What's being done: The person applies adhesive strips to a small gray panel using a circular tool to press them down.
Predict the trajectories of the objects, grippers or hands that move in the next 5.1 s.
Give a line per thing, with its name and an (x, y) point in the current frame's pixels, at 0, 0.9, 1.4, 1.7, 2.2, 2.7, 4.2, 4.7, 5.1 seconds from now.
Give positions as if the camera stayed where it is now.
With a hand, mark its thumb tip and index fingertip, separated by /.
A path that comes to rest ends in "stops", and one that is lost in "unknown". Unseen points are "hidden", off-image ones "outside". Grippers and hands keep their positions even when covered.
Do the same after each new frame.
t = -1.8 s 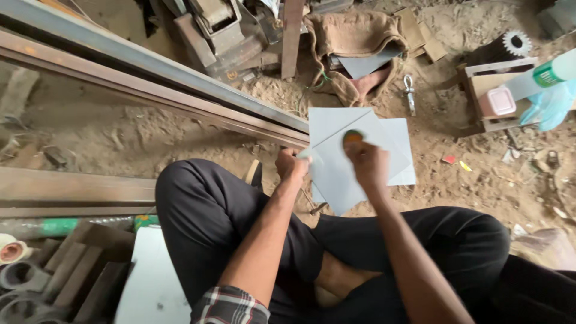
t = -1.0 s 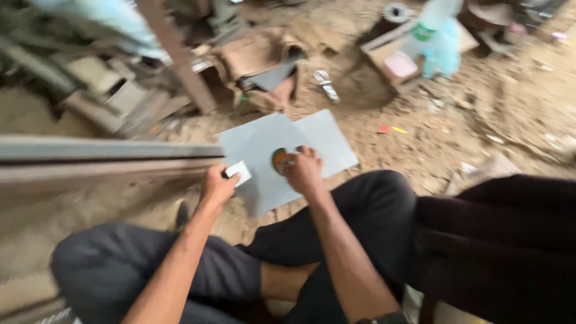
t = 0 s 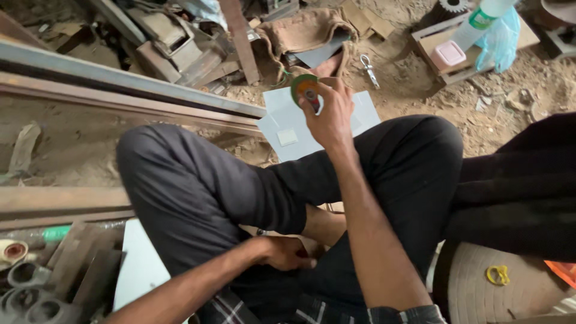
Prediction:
green and orange cutting disc: (306, 92) (306, 100) (303, 95) (317, 104) (317, 109) (316, 109) (317, 112) (314, 113) (313, 117)
left hand: (314, 265)/(304, 267) (308, 279)/(310, 263) (297, 276)/(282, 258) (294, 275)/(293, 271) (277, 281)/(276, 270) (260, 283)/(258, 272) (298, 265)/(294, 265) (290, 274)/(287, 275) (309, 275)/(306, 277)
right hand: (302, 102)/(307, 87) (301, 110)/(307, 98) (298, 105)/(304, 92) (309, 110)/(314, 102) (312, 115)/(317, 109) (310, 115)/(313, 107) (311, 119)/(315, 109) (308, 120)/(314, 113) (306, 127)/(312, 115)

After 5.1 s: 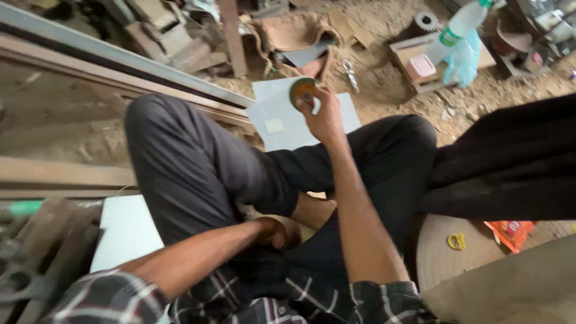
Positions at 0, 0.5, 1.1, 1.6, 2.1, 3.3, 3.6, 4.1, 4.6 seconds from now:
green and orange cutting disc: (305, 95) (313, 94) (288, 102) (272, 95) stops
small pale square piece: (275, 125) (275, 125) (264, 116) (252, 104) (249, 117) (250, 122) (251, 123) (250, 122) (259, 129)
gray rectangular panel: (292, 117) (292, 117) (287, 107) (281, 103) (280, 101) (281, 101) (282, 102) stops
left hand: (294, 247)/(291, 250) (291, 190)/(295, 202) (255, 119)/(256, 121) (237, 108)/(245, 108) (238, 116)/(246, 118) (238, 117)/(245, 127) (239, 117)/(245, 125) (238, 116)/(245, 125) (248, 125)/(249, 129)
right hand: (299, 103)/(304, 93) (309, 97)/(316, 95) (287, 112)/(299, 107) (263, 115)/(258, 97) (255, 125)/(248, 110) (253, 132)/(250, 115) (256, 132)/(251, 116) (256, 131)/(252, 116) (261, 109)/(267, 95)

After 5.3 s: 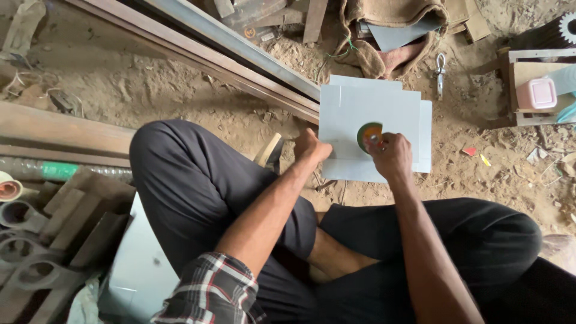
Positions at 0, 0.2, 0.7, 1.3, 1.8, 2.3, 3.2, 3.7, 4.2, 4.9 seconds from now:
green and orange cutting disc: (371, 138) (359, 144) (348, 134) (347, 146) (346, 139) (343, 131) (350, 143) (349, 145) (348, 130) (420, 137)
small pale square piece: (330, 149) (333, 149) (331, 148) (333, 148) (333, 145) (321, 142) (331, 150) (330, 150) (326, 147) (333, 142)
gray rectangular panel: (371, 124) (371, 123) (366, 120) (368, 118) (366, 119) (366, 117) (372, 120) (370, 120) (372, 118) (389, 129)
left hand: (326, 148)/(320, 142) (329, 149)/(319, 141) (331, 148)/(321, 141) (329, 148)/(321, 145) (331, 149)/(321, 144) (327, 147)/(317, 137) (329, 150)/(318, 142) (328, 149)/(317, 141) (329, 148)/(317, 138) (335, 143)/(328, 134)
right hand: (370, 146)/(383, 135) (355, 147)/(361, 148) (344, 137)/(348, 150) (342, 150)/(347, 150) (343, 144)/(345, 150) (340, 142)/(339, 145) (347, 147)/(349, 153) (344, 150)/(346, 155) (347, 137)/(347, 138) (408, 143)/(413, 139)

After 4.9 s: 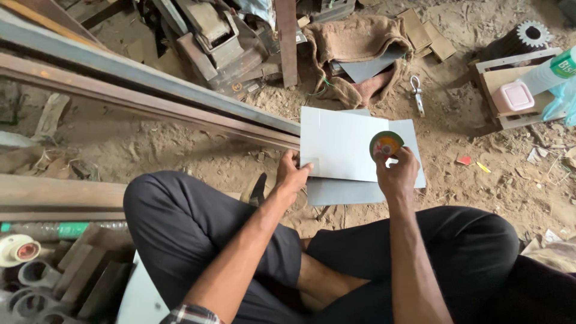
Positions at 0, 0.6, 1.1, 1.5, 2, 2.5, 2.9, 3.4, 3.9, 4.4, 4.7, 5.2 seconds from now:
green and orange cutting disc: (386, 148) (373, 151) (371, 152) (369, 153) (393, 146) (389, 145) (384, 146) (379, 146) (374, 147) (326, 155) (313, 153) (296, 148)
small pale square piece: (310, 166) (295, 165) hidden hidden hidden hidden hidden hidden hidden (305, 170) (308, 163) (305, 161)
gray rectangular panel: (347, 146) (348, 170) (344, 168) (344, 168) (344, 168) (344, 168) (344, 168) (344, 168) (342, 167) (346, 164) (342, 155) (340, 155)
left hand: (311, 166)/(304, 158) (308, 171)/(300, 163) (288, 157)/(288, 160) (291, 163)/(293, 165) (290, 167)/(291, 162) (285, 160)/(286, 166) (285, 158)/(286, 166) (283, 164)/(285, 165) (307, 169)/(297, 164) (305, 170)/(283, 157) (309, 165)/(300, 161) (309, 166)/(300, 163)
right hand: (379, 155)/(384, 150) (367, 159)/(373, 155) (364, 159)/(370, 153) (364, 159)/(369, 154) (384, 148)/(390, 146) (377, 149)/(385, 146) (374, 150)/(381, 148) (369, 152)/(374, 150) (367, 153)/(372, 149) (326, 162)/(330, 154) (315, 160)/(318, 156) (301, 154)/(301, 150)

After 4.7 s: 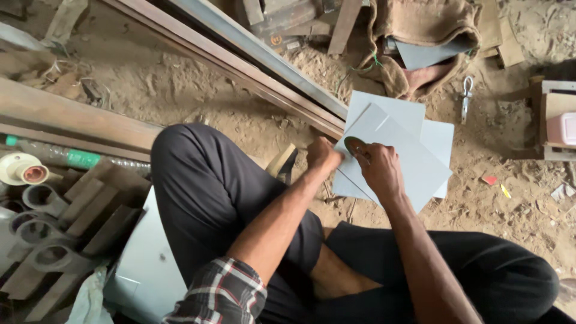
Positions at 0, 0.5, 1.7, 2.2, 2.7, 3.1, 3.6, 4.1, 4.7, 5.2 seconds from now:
green and orange cutting disc: (356, 148) (340, 138) (332, 133) (338, 139) (353, 139) (418, 172) (410, 168) (421, 164) (411, 175) (409, 177)
small pale square piece: (341, 154) (337, 151) (331, 147) (336, 148) (338, 155) (321, 136) (322, 139) (324, 136) (327, 141) (329, 144)
gray rectangular panel: (392, 160) (388, 159) (382, 158) (385, 157) (385, 160) (379, 163) (378, 164) (379, 159) (374, 161) (370, 156)
left hand: (343, 157)/(332, 150) (341, 157)/(331, 151) (333, 141)/(331, 142) (341, 150)/(333, 147) (335, 151)/(327, 148) (330, 137)/(323, 137) (328, 139)/(321, 140) (331, 134)/(325, 138) (322, 139)/(317, 144) (325, 136)/(316, 133)
right hand: (356, 156)/(360, 152) (344, 146)/(345, 141) (337, 140)/(338, 138) (341, 145)/(345, 143) (350, 149)/(351, 145) (410, 178)/(414, 180) (400, 175)/(407, 174) (407, 171)/(413, 169) (413, 184)/(413, 175) (412, 186)/(416, 182)

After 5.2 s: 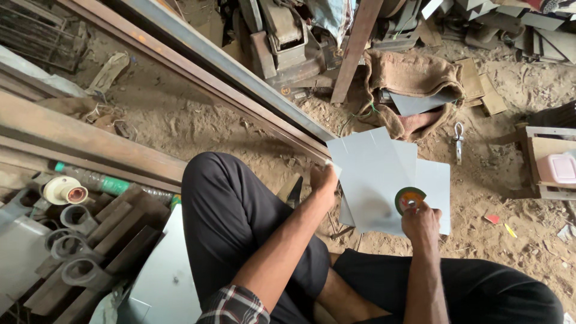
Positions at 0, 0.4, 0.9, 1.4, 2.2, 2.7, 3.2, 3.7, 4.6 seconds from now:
green and orange cutting disc: (410, 202) (406, 202) (403, 202) (404, 203) (377, 198) (373, 196) (388, 189) stops
small pale square piece: (334, 168) (340, 165) (344, 163) (345, 164) (346, 168) (344, 175) (348, 183) stops
gray rectangular panel: (372, 179) (371, 177) (369, 176) (373, 173) (381, 163) (387, 161) stops
left hand: (331, 161)/(322, 159) (337, 161)/(338, 165) (341, 160)/(339, 163) (342, 162)/(340, 164) (344, 166)/(340, 168) (342, 177)/(336, 167) (344, 186)/(337, 180) (344, 185)/(338, 181) (344, 187)/(341, 183)
right hand: (413, 210)/(418, 207) (408, 211)/(410, 207) (406, 209)/(412, 206) (406, 211)/(414, 205) (382, 204)/(387, 197) (379, 204)/(380, 195) (390, 196)/(395, 190) stops

